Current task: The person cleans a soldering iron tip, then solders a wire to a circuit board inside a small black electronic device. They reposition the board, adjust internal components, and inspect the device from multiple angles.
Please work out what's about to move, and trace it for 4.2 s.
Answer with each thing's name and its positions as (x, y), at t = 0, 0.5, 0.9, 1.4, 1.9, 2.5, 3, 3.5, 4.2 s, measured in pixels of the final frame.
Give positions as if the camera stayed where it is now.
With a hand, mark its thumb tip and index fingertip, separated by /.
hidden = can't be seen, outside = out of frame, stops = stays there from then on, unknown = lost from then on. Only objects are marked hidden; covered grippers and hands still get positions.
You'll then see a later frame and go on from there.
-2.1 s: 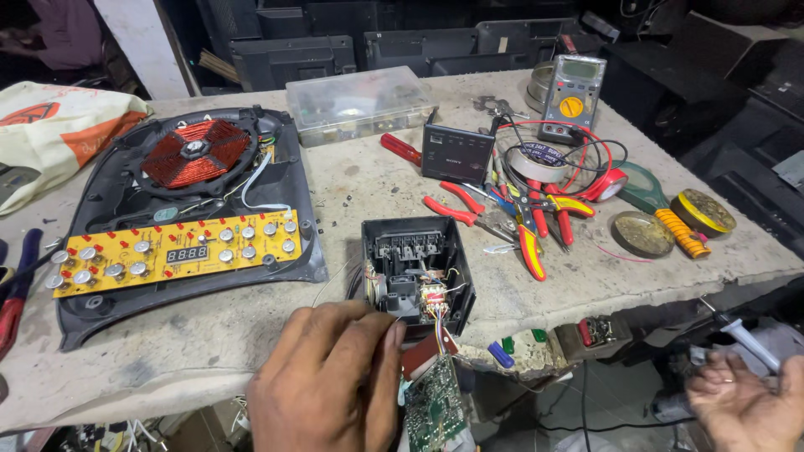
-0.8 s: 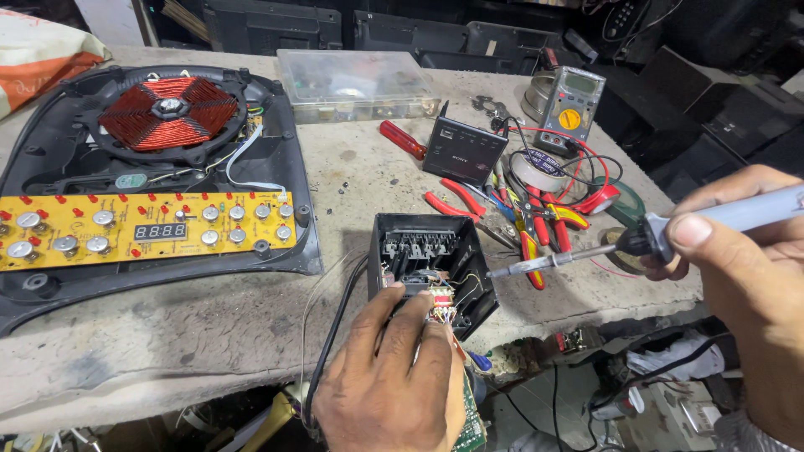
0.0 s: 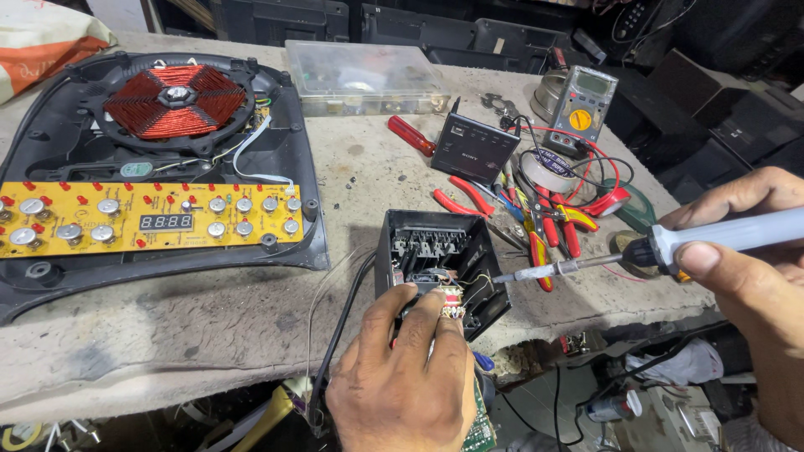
soldering iron with pale blue handle: (660, 249) (692, 260) (708, 270) (733, 279) (760, 289) (789, 295) outside outside outside
open black plastic device case: (442, 270) (466, 282) (469, 293) (484, 302) (499, 309) (530, 328) (563, 352) (563, 352) (698, 397)
left hand: (457, 342)/(447, 314) (483, 356)/(473, 332) (489, 369)/(480, 345) (506, 374)/(500, 358) (531, 388)/(524, 371) (569, 417)/(561, 397) (317, 396)/(242, 377) (385, 428)/(323, 420) (720, 398)/(717, 391)
right hand: (695, 250)/(712, 245) (739, 259)/(752, 247) (754, 269)/(768, 261) (791, 280)/(800, 268) outside outside outside outside outside

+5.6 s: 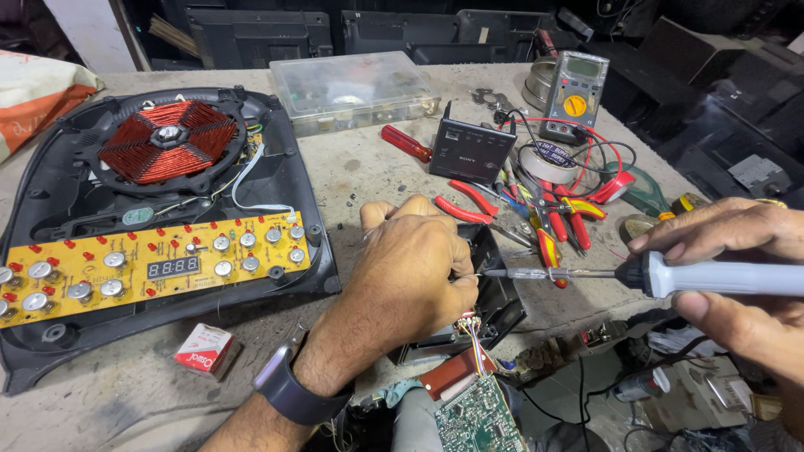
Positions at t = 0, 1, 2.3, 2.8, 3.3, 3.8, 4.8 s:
soldering iron with pale blue handle: (653, 274) (659, 285) (671, 290) (670, 287) (695, 287) outside (754, 320)
open black plastic device case: (487, 295) (493, 308) (504, 315) (503, 311) (503, 318) (483, 271) (547, 287)
left hand: (462, 282)/(460, 285) (468, 293)/(462, 293) (479, 305)/(472, 302) (480, 305)/(473, 301) (478, 309)/(473, 304) (479, 284)/(474, 275) (561, 256)/(545, 256)
right hand: (679, 292)/(683, 258) (687, 304)/(691, 271) (706, 316)/(708, 278) (709, 314)/(711, 276) (747, 313)/(746, 276) outside (764, 322)/(765, 322)

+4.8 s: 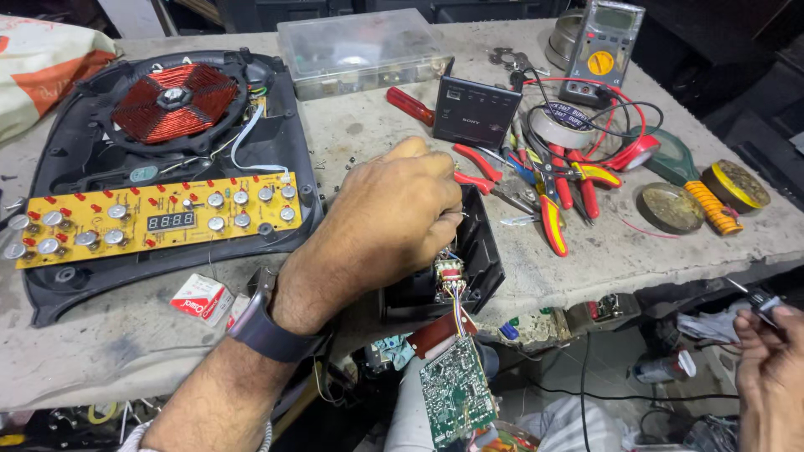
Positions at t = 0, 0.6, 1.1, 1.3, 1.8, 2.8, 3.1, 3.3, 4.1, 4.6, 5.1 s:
main circuit board, green and brown: (456, 389) (456, 389) (456, 389) (456, 389) (456, 389) (470, 363) (498, 390) (506, 419) (451, 307) (444, 296) (439, 290)
narrow green circuit strip: hidden (512, 403) (512, 403) (512, 403) (512, 403) (514, 389) (555, 411) outside (474, 220) (459, 208) (453, 206)
open black plastic device case: (452, 257) (450, 269) (463, 292) (472, 303) (477, 298) (449, 270) (454, 273) (455, 275) (459, 250) (452, 239) (458, 239)
left hand: (457, 220)/(440, 219) (447, 233)/(444, 227) (466, 268)/(465, 256) (461, 274)/(463, 261) (467, 286)/(463, 267) (433, 393)/(465, 390) (471, 426)/(487, 420) (468, 437)/(482, 441) (426, 342)/(417, 317) (419, 328)/(411, 311) (415, 310)/(412, 295)
right hand: (775, 309)/(777, 310) (669, 345)/(672, 359) (563, 295)/(569, 270) (486, 281)/(472, 234) (474, 281)/(464, 242) (488, 259)/(477, 241) (486, 264)/(478, 242) (491, 271)/(485, 248) (509, 271)/(481, 212) (503, 271)/(487, 209) (510, 271)/(492, 194)

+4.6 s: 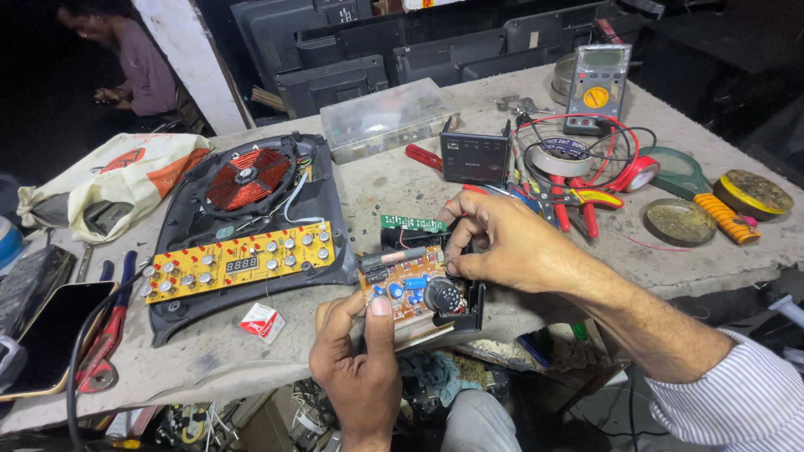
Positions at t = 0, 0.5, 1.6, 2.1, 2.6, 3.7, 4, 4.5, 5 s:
main circuit board, green and brown: (411, 289) (412, 288) (384, 312) (383, 311) (397, 289) (402, 295) (403, 295) (409, 290) (407, 286)
narrow green circuit strip: (413, 223) (415, 224) (381, 243) (389, 245) (390, 224) (379, 232) (382, 234) (388, 230) (385, 226)
open black plastic device case: (427, 251) (432, 251) (409, 242) stops
small metal blade: hidden hidden hidden hidden hidden (449, 237) (450, 255) (438, 249) (432, 245)
left hand: (382, 305)/(378, 295) (384, 296)/(386, 287) (360, 326)/(341, 304) (363, 313)/(336, 285) (369, 299)/(346, 234) (376, 310)/(344, 254) (382, 310)/(347, 257) (390, 306)/(357, 256) (384, 297)/(350, 248)
right hand: (455, 268)/(441, 224) (459, 267)/(445, 213) (451, 289)/(430, 270) (554, 226)/(548, 212) (503, 232)/(511, 220) (467, 237)/(456, 226) (464, 252)/(456, 253) (447, 243)/(445, 248) (440, 237)/(444, 244)

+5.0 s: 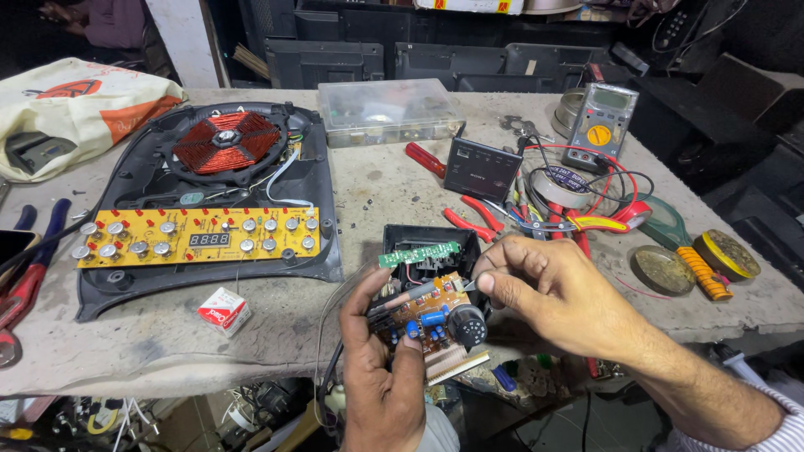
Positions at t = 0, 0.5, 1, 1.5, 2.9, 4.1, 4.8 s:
main circuit board, green and brown: (427, 321) (421, 319) (425, 328) (429, 332) (414, 330) (407, 339) (406, 338)
narrow green circuit strip: (418, 254) (414, 252) (420, 256) (421, 259) (412, 257) (407, 264) (405, 264)
small metal blade: (472, 286) (476, 291) (494, 281) (474, 288) (463, 296) (468, 297) (457, 298)
left hand: (412, 337)/(382, 275) (406, 335)/(375, 271) (412, 345)/(384, 270) (418, 350)/(386, 270) (400, 348)/(373, 266) (394, 352)/(367, 273) (393, 351)/(362, 271)
right hand: (485, 281)/(484, 287) (497, 286)/(488, 278) (517, 283)/(501, 273) (505, 293)/(490, 280) (498, 303)/(474, 290) (488, 302)/(477, 288) (477, 301)/(473, 290)

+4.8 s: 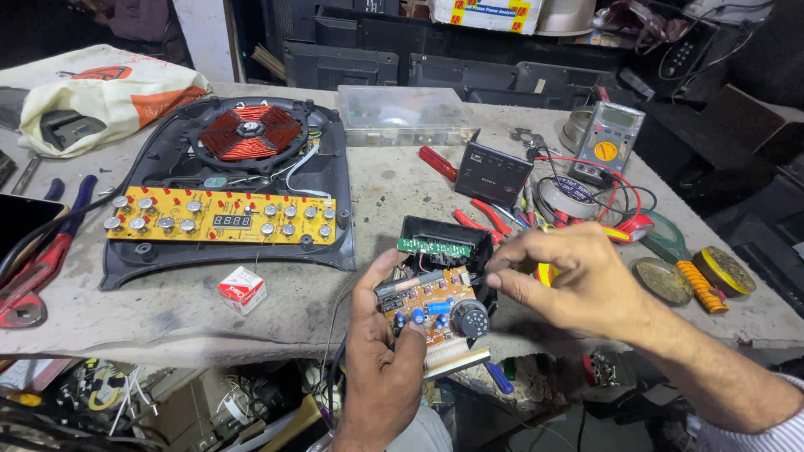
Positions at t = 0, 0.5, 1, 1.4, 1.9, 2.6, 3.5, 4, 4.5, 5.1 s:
main circuit board, green and brown: (431, 315) (434, 317) (444, 301) (469, 298) (462, 296) (438, 293) (440, 299) (433, 296) (431, 295) (436, 279)
narrow green circuit strip: (433, 249) (437, 248) (435, 249) (481, 240) (469, 239) (463, 235) (454, 234) (433, 232) (437, 232) (436, 226)
open black plastic device case: (450, 262) (450, 262) (450, 262) (458, 265) (433, 268) (433, 268) (433, 268) (433, 268) (433, 268) (429, 261)
small metal blade: (480, 281) (520, 273) (543, 279) hidden hidden hidden hidden hidden hidden hidden
left hand: (419, 326)/(393, 252) (423, 329)/(396, 256) (432, 313)/(388, 242) (451, 303)/(407, 223) (438, 297)/(412, 215) (411, 290)/(401, 228) (416, 289)/(399, 237) (407, 288)/(386, 237) (404, 284)/(388, 239) (392, 267)/(395, 214)
right hand: (499, 285)/(496, 274) (545, 276)/(544, 261) (552, 293)/(557, 275) (514, 249)/(501, 235) (493, 266)/(474, 233) (485, 238)/(466, 210) (470, 257)/(444, 221) (458, 240)/(438, 206) (459, 245)/(446, 228) (460, 236)/(462, 226)

